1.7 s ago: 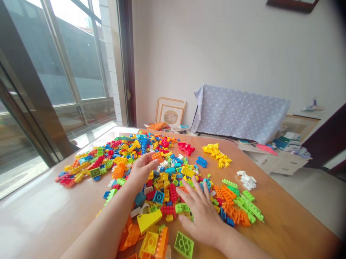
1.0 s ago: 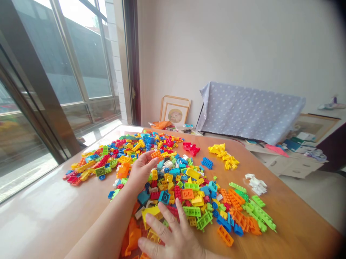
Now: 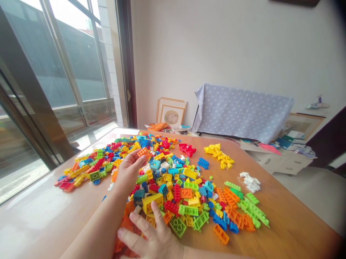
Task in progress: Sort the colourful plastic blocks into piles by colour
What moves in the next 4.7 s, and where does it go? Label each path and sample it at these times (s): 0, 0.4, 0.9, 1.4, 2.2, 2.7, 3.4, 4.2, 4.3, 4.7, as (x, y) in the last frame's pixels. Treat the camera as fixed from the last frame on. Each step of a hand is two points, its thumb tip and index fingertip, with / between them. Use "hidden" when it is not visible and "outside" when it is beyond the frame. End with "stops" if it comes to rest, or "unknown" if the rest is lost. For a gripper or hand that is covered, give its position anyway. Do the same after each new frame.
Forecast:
orange studded block: (143, 153) (149, 155) (167, 157) (203, 180) (194, 179) (194, 179) (195, 191) (204, 192) (203, 191) (225, 174)
left hand: (146, 157)/(143, 150) (152, 160)/(149, 152) (172, 164)/(167, 155) (210, 188)/(202, 175) (201, 186)/(194, 175) (201, 186)/(192, 175) (204, 193)/(198, 179) (213, 201)/(206, 184) (213, 201)/(205, 183) (206, 192)/(198, 181)
right hand: outside/(122, 255) outside/(130, 245) outside/(163, 236) (227, 198)/(219, 190) (219, 191)/(215, 193) (210, 186)/(205, 179) (208, 183)/(205, 181) (206, 196)/(201, 186) (207, 196)/(202, 186) (233, 176)/(227, 172)

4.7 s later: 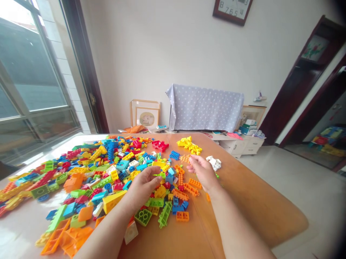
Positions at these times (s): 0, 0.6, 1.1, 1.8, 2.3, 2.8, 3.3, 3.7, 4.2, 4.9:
orange studded block: (185, 159) (183, 178) hidden hidden hidden hidden hidden hidden hidden hidden
bunch of light green blocks: (215, 186) (215, 186) (214, 186) (211, 178) (213, 176) (199, 172) (203, 166) (205, 160) (199, 162) (190, 166)
dark green block: (202, 175) (202, 175) (202, 175) (202, 175) (202, 175) (192, 170) (188, 167) stops
left hand: (165, 176)/(161, 171) (164, 178)/(162, 174) (163, 176)/(161, 172) (163, 176)/(160, 172) (161, 177)/(161, 174) (163, 180)/(163, 176) stops
right hand: (190, 159)/(189, 157) (187, 174)/(191, 177) (210, 165)/(207, 162) (205, 181)/(207, 171) (209, 178)/(211, 170) (196, 174)/(196, 167) (199, 167)/(200, 163) (202, 162)/(204, 159) (195, 162)/(197, 158) (192, 171)/(188, 165)

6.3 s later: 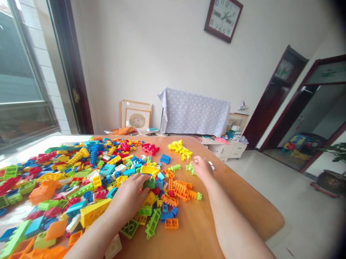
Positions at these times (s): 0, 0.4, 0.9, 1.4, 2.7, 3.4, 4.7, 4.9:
narrow light green block: (175, 168) (174, 168) (181, 170) hidden hidden hidden hidden hidden
left hand: (147, 187)/(150, 180) (148, 188)/(151, 179) (148, 189)/(151, 180) (146, 188)/(148, 177) (152, 197)/(157, 183) (121, 182)/(129, 176) (150, 183)/(151, 178) (149, 180)/(150, 176)
right hand: (192, 162)/(192, 159) (178, 171)/(174, 165) (182, 171)/(185, 172) (184, 169)/(187, 170) (166, 177)/(164, 176) (162, 180)/(159, 178) (150, 185)/(148, 179) (151, 183)/(150, 178)

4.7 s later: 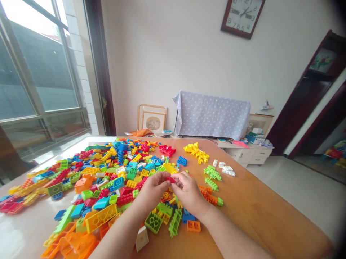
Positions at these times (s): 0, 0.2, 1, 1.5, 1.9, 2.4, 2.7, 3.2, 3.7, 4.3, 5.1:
small red block: (172, 180) (171, 179) (169, 177) (173, 163) hidden hidden hidden hidden hidden hidden hidden
left hand: (174, 182)/(173, 178) (172, 180)/(172, 176) (171, 182)/(171, 170) (165, 176)/(163, 166) (157, 168)/(156, 167) (153, 165)/(152, 167) (153, 166)/(152, 166) (153, 165)/(152, 166) (142, 164)/(141, 161) stops
right hand: (173, 185)/(170, 179) (173, 183)/(172, 177) (172, 179)/(170, 179) (174, 162)/(174, 165) (175, 152)/(177, 154) (177, 153)/(177, 149) (181, 154)/(179, 152) (183, 166)/(181, 161) (168, 168)/(165, 166) (156, 170)/(151, 167) (166, 164)/(167, 164)

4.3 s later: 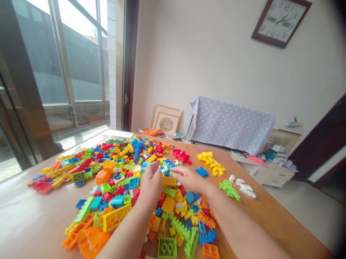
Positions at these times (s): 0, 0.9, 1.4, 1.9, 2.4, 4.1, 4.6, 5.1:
small yellow block: hidden hidden (189, 164) (215, 165) hidden hidden hidden hidden
narrow orange block: hidden hidden hidden (207, 186) (207, 186) (203, 189) (224, 195) hidden
left hand: (162, 168)/(160, 164) (164, 166)/(162, 163) (167, 165)/(165, 163) (170, 165)/(167, 165) (170, 166)/(167, 165) unknown
right hand: (173, 176)/(168, 171) (181, 169)/(182, 169) (191, 165)/(189, 163) (211, 159)/(213, 159) unknown

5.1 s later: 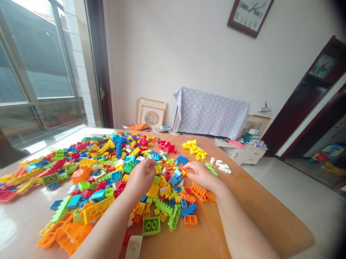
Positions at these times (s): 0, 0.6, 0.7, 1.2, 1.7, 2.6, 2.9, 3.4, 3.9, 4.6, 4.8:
small blue block: hidden (176, 173) (175, 172) (169, 172) (171, 169) (193, 162) (196, 159) (189, 159) (185, 163) stops
left hand: (155, 167)/(156, 166) (162, 177)/(167, 173) (165, 179)/(170, 170) (169, 180)/(173, 170) (165, 179)/(169, 170) (149, 172)/(153, 167) (144, 169)/(149, 163) (146, 168)/(150, 164) (142, 165)/(146, 162) (143, 173)/(151, 167) (139, 171)/(143, 162)
right hand: (191, 175)/(184, 171) (178, 179)/(174, 171) (177, 177)/(173, 170) (172, 173)/(166, 169) (174, 168)/(172, 171) (190, 164)/(191, 158) (193, 162)/(192, 158) (188, 163)/(189, 161) unknown

